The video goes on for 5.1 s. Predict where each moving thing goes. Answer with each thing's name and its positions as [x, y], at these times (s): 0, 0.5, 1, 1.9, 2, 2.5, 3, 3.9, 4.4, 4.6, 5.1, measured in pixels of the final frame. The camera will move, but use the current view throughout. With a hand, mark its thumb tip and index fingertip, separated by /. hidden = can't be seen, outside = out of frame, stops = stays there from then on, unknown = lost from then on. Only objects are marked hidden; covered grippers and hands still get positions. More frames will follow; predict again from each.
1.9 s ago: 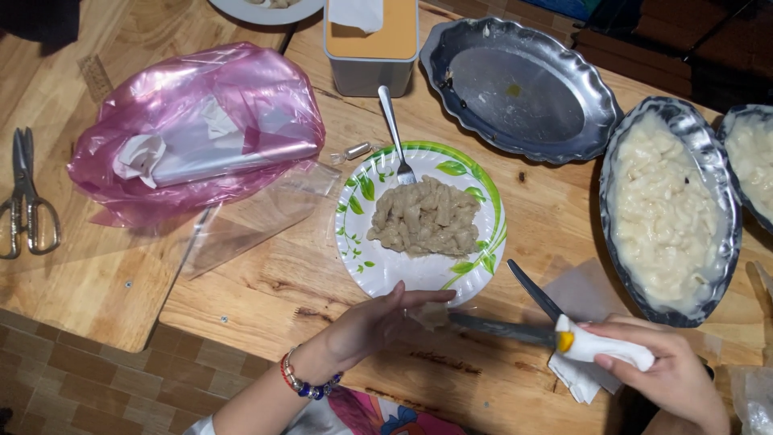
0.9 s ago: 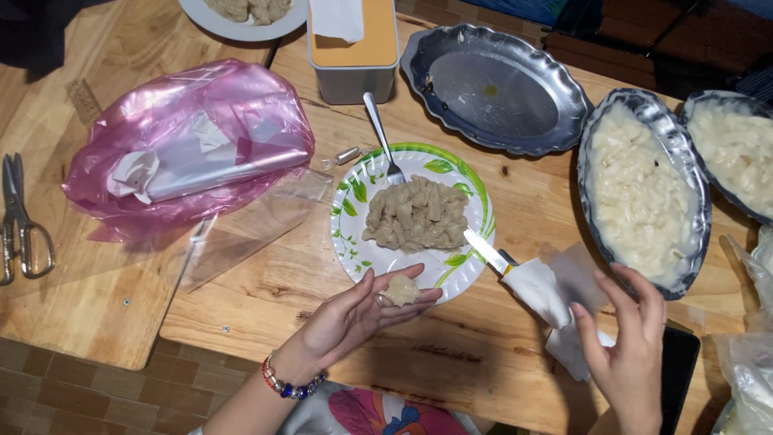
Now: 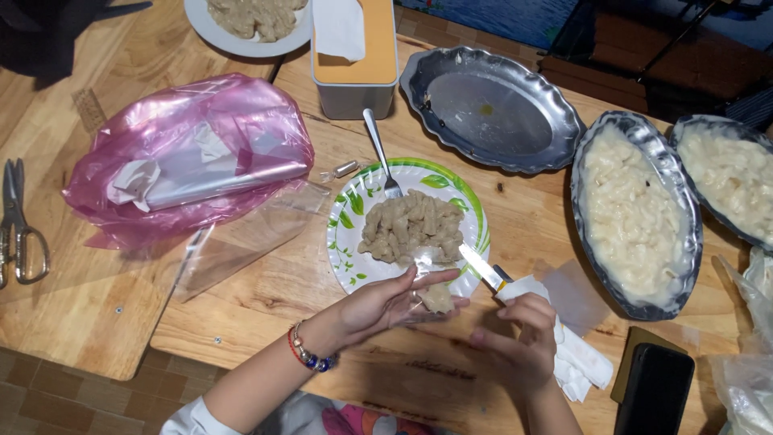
lump of beige paste in clear plastic wrapper: [437, 297] [439, 292] [447, 308] [444, 304] [445, 307] [449, 296] [453, 293] [448, 301] stops
left hand: [415, 264]/[459, 274] [422, 270]/[460, 267] [433, 348]/[465, 281] [438, 343]/[457, 282] [440, 345]/[455, 286] [445, 313]/[448, 281] [444, 311]/[434, 259] [428, 284]/[423, 247] [443, 314]/[447, 278] [444, 318]/[454, 286] [446, 309]/[452, 294]
right hand: [459, 338]/[474, 336] [473, 306]/[473, 306] [476, 298]/[476, 301] [474, 298]/[478, 306] [472, 299]/[475, 306] [476, 297]/[481, 302] [483, 296]/[488, 304] [483, 300]/[512, 301] [475, 304]/[501, 308] stops

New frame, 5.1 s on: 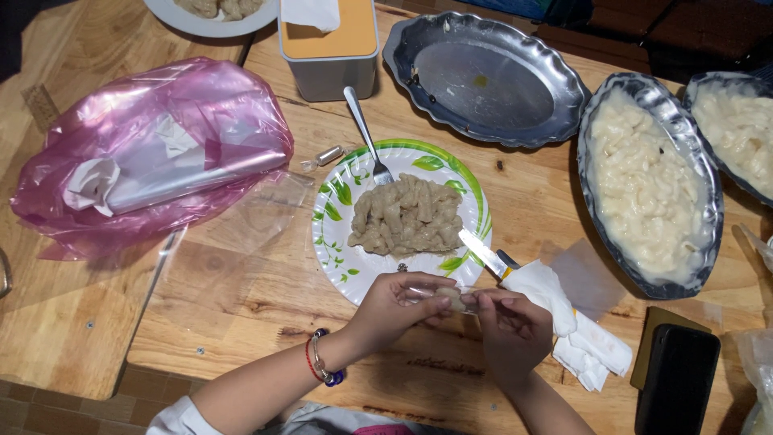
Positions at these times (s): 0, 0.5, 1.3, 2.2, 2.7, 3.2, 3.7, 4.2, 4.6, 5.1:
lump of beige paste in clear plastic wrapper: [453, 300] [455, 300] [449, 304] [450, 307] [447, 306] [448, 303] [448, 305] [450, 308] [454, 284] [445, 281]
left hand: [449, 304]/[455, 287] [442, 295]/[449, 286] [443, 298]/[450, 295] [451, 308]/[455, 295] [447, 304]/[448, 305] [443, 294]/[449, 295] [445, 297]/[449, 300] [448, 303]/[448, 302] [452, 273]/[454, 273] [440, 271]/[453, 264]
right hand: [482, 297]/[511, 305] [484, 308]/[486, 273] [457, 302]/[458, 304] [457, 305]/[458, 309] [453, 306]/[456, 312] [459, 301]/[453, 296] [457, 306]/[454, 295] [453, 303]/[456, 311] [463, 276]/[462, 281] [454, 277]/[455, 289]

